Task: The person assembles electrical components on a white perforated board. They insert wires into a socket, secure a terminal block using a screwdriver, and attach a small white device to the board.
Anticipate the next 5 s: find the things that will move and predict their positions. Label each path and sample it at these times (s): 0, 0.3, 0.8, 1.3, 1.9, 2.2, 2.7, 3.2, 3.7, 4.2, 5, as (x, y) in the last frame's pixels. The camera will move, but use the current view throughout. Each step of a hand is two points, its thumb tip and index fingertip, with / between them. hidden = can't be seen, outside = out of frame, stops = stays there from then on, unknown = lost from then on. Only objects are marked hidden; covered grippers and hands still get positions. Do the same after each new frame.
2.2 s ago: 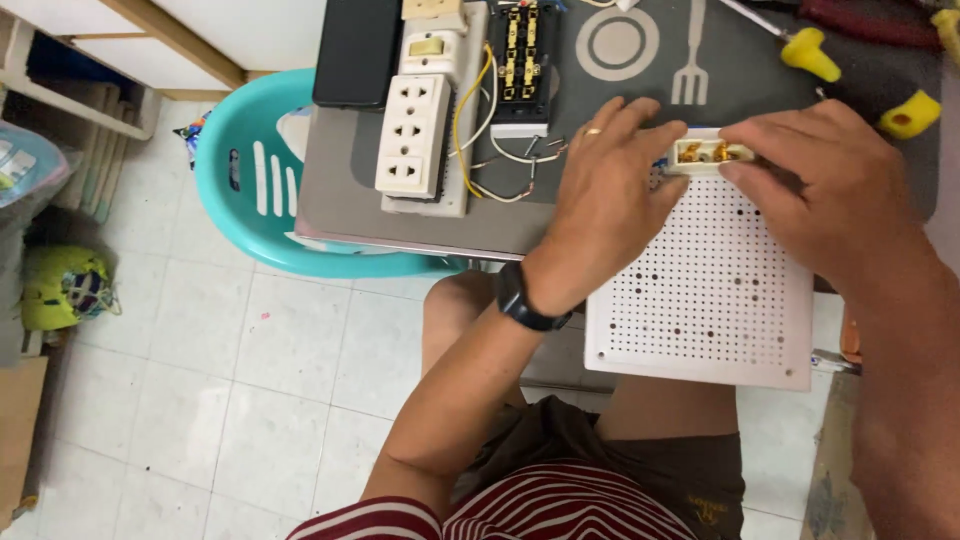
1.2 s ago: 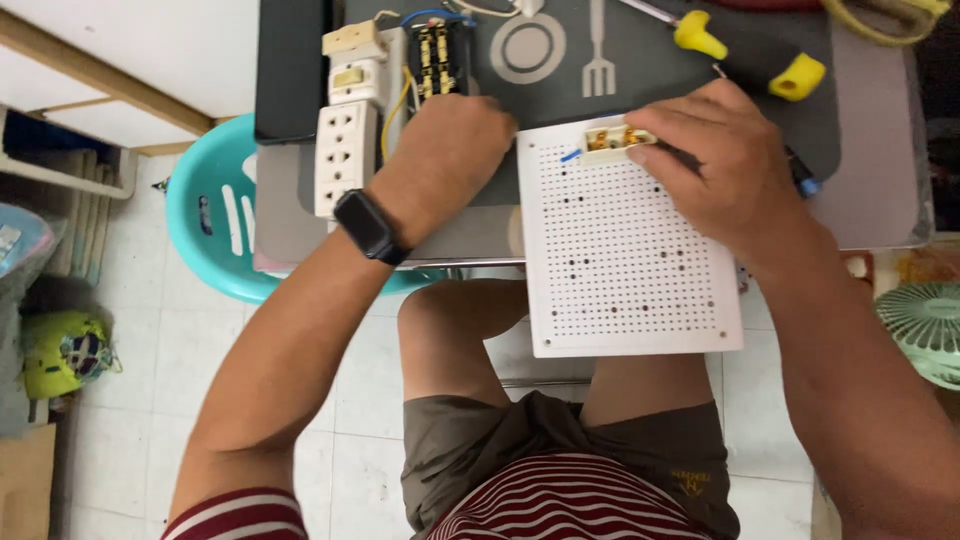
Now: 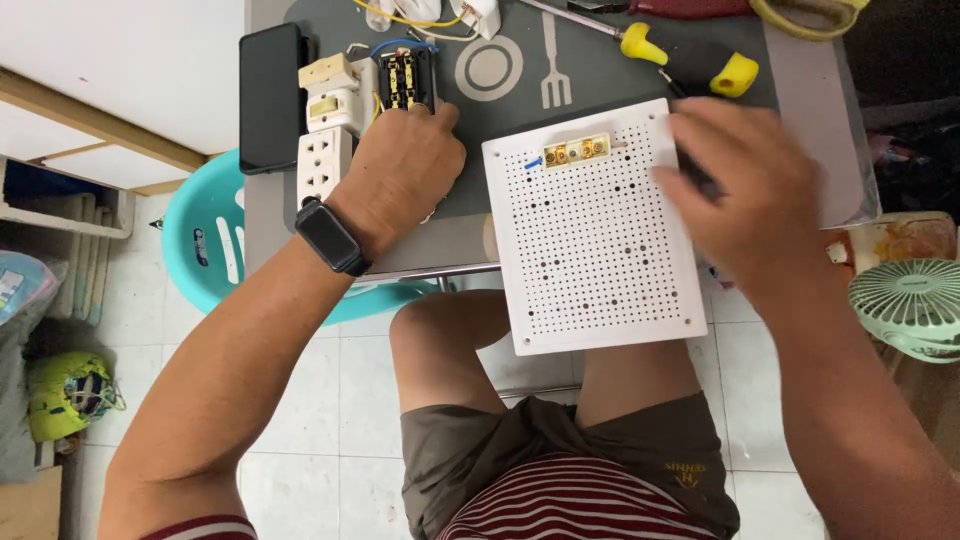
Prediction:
cream terminal block with brass clips: (576, 152) (576, 152) (576, 152) (576, 152) (576, 152) (576, 152) (576, 152) (574, 152) (567, 166) stops
black precision screwdriver with blue cap: (694, 162) (722, 139) (722, 134) (707, 256) (674, 255) (675, 259) (683, 240) (683, 219) (651, 274) (647, 284) (648, 284)
small metal screw: hidden hidden (495, 222) (524, 218) (559, 213) (564, 220) (586, 246) (642, 283) (580, 365) (572, 370) (579, 366)
left hand: (424, 151)/(429, 176) (441, 147)/(431, 164) (512, 205)/(521, 211) (541, 210)/(543, 204) (550, 218)/(556, 208) (552, 224)/(562, 213) (571, 233)/(581, 215) (567, 166)/(566, 125) (555, 171)/(550, 142) stops
right hand: (665, 155)/(669, 123) (727, 172)/(748, 146) (740, 167)/(755, 140) (795, 232)/(767, 281) (777, 261)/(749, 246) (775, 266)/(751, 252) (716, 251)/(725, 210) (727, 220)/(706, 186) (695, 273)/(695, 224) (694, 285)/(693, 232) (696, 281)/(697, 227)

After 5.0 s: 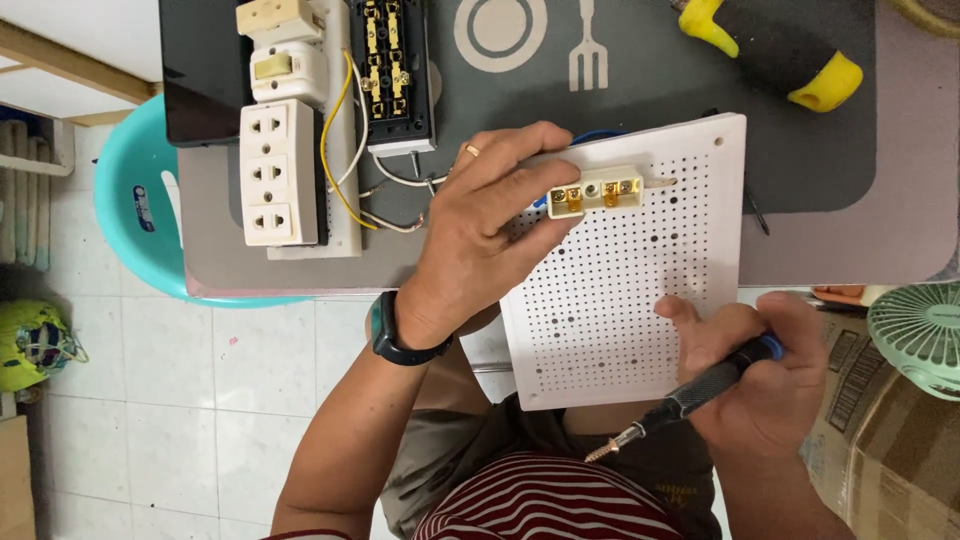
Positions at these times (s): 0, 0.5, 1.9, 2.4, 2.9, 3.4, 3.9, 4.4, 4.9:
cream terminal block with brass clips: (594, 193) (593, 194) (615, 203) (607, 195) (604, 192) (607, 193) (607, 193) (602, 191) (595, 182)
black precision screwdriver with blue cap: (703, 388) (698, 386) (699, 387) (737, 373) (794, 259) (757, 248) (707, 236) (610, 208) (604, 196)
small metal screw: (597, 453) (590, 451) (598, 448) (649, 436) (640, 205) (612, 200) (608, 197) hidden hidden
left hand: (580, 209)/(577, 171) (575, 209)/(572, 174) (597, 218)/(593, 184) (589, 211)/(586, 174) (585, 208)/(583, 172) (588, 209)/(585, 171) (588, 211)/(585, 171) (587, 205)/(581, 170) (588, 203)/(581, 165)
right hand: (755, 369)/(766, 299) (747, 371)/(758, 299) (752, 368)/(761, 296) (786, 354)/(788, 288) (830, 257)/(911, 208) (752, 228)/(805, 185) (703, 239)/(714, 187) (651, 185)/(622, 176) (617, 135)/(582, 109)

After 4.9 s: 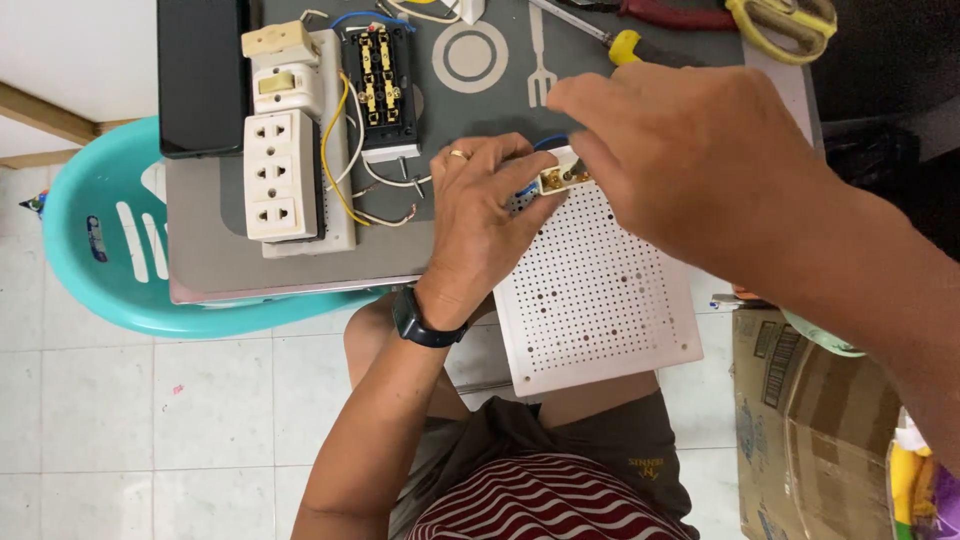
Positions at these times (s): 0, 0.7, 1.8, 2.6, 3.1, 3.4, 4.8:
black precision screwdriver with blue cap: (588, 170) (579, 163) (587, 142) (581, 136) (562, 142) (587, 117) (569, 147)
right hand: (595, 122)/(567, 104) (591, 120)/(558, 94) (604, 123)/(653, 124) (575, 114)/(618, 99) (588, 107)/(601, 91) (579, 103)/(595, 89) (568, 109)/(577, 96)

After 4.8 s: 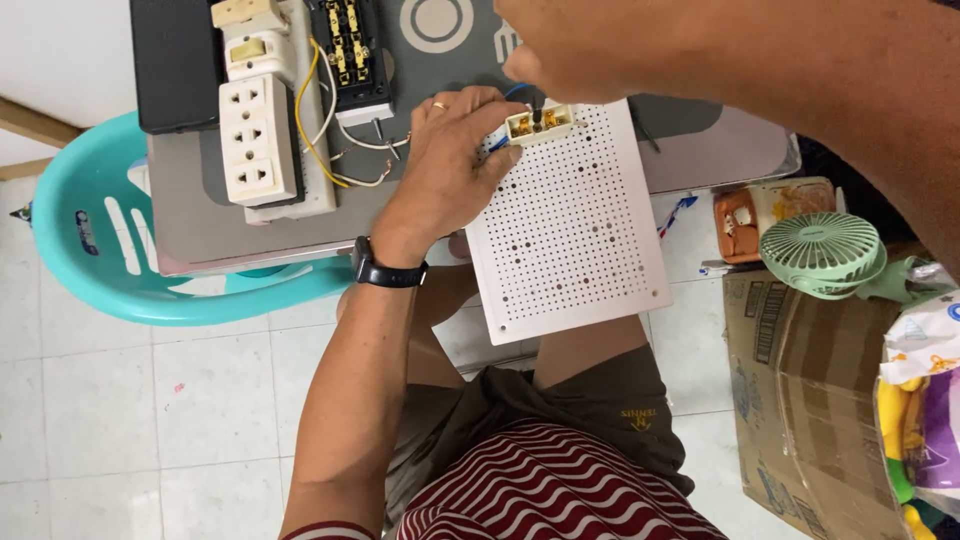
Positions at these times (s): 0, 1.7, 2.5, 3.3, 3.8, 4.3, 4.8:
white perforated board: (559, 216) (565, 215) (565, 217) (566, 215) (565, 215) (554, 171) (549, 170)
cream terminal block with brass clips: (540, 123) (543, 120) (544, 120) (545, 118) (547, 120) (543, 110) (551, 91)
black precision screwdriver with blue cap: (537, 105) (555, 82) (547, 98) (549, 92) (561, 76) (728, 118) (715, 102)
left hand: (514, 150)/(527, 112) (516, 147)/(526, 110) (525, 147)/(519, 115) (527, 146)/(523, 120) (525, 148)/(519, 114) (512, 133)/(514, 97) (527, 115)/(528, 79)
right hand: (532, 66)/(541, 53) (562, 55)/(592, 41) (538, 75)/(550, 72) (550, 69)/(553, 59) (608, 10)/(629, 47) (739, 146)/(740, 105) (719, 116)/(717, 84)

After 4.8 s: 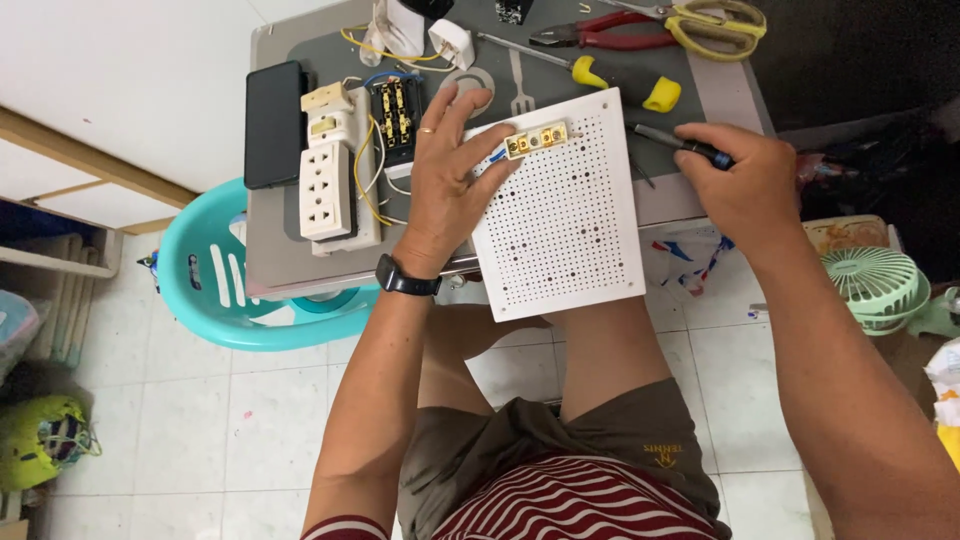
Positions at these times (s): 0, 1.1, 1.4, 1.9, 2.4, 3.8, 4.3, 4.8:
white perforated board: (550, 206) (545, 187) stops
cream terminal block with brass clips: (535, 139) (529, 112) stops
black precision screwdriver with blue cap: (679, 144) (656, 126) stops
white switch with yellow and white wires: (451, 44) (451, 44) (451, 44) (451, 30) outside (535, 187) (636, 196) (675, 127)
left hand: (516, 157)/(513, 130) (533, 309)/(537, 252) (421, 102)/(423, 58) (444, 37)/(454, 18) outside (487, 192)/(559, 165) (613, 241)/(642, 167) (599, 270)/(599, 228)
right hand: (682, 154)/(676, 129) (688, 127)/(689, 116) (701, 117)/(696, 114) (710, 116)/(700, 115) (707, 123)/(695, 113) (647, 261)/(624, 262) (636, 234)/(645, 136) (634, 149)/(656, 137)

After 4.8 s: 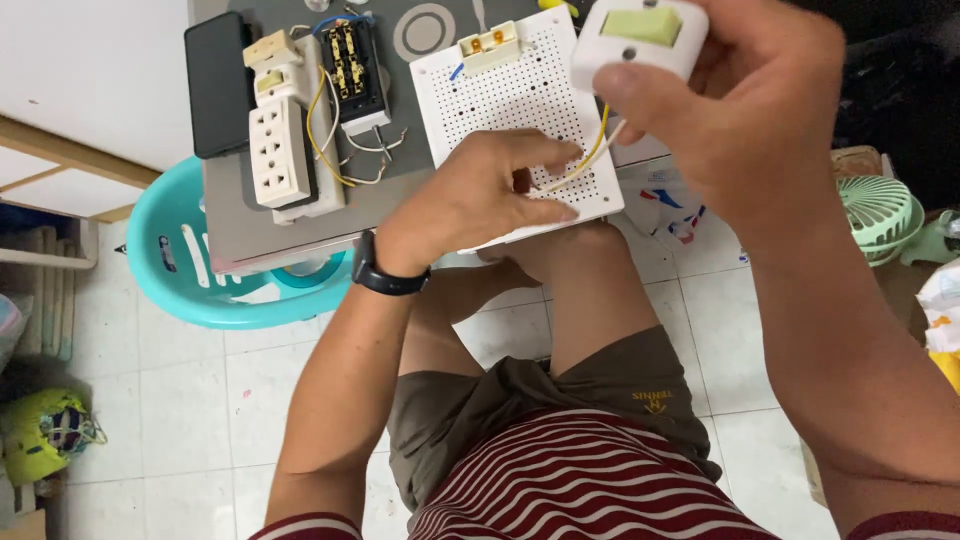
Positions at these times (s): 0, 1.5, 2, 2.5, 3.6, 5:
white switch with yellow and white wires: (641, 42) (693, 162) (698, 165) (645, 201) (651, 246) (662, 227)
left hand: (572, 218)/(570, 172) (534, 140)/(553, 106) (542, 107)/(482, 132) (547, 124)/(525, 138) (567, 199)/(595, 192) (563, 172)/(564, 162)
right hand: (597, 74)/(621, 57) (696, 157)/(674, 153) (705, 157)/(682, 166) (662, 185)/(613, 183) (672, 228)/(627, 241) (684, 206)/(678, 277)

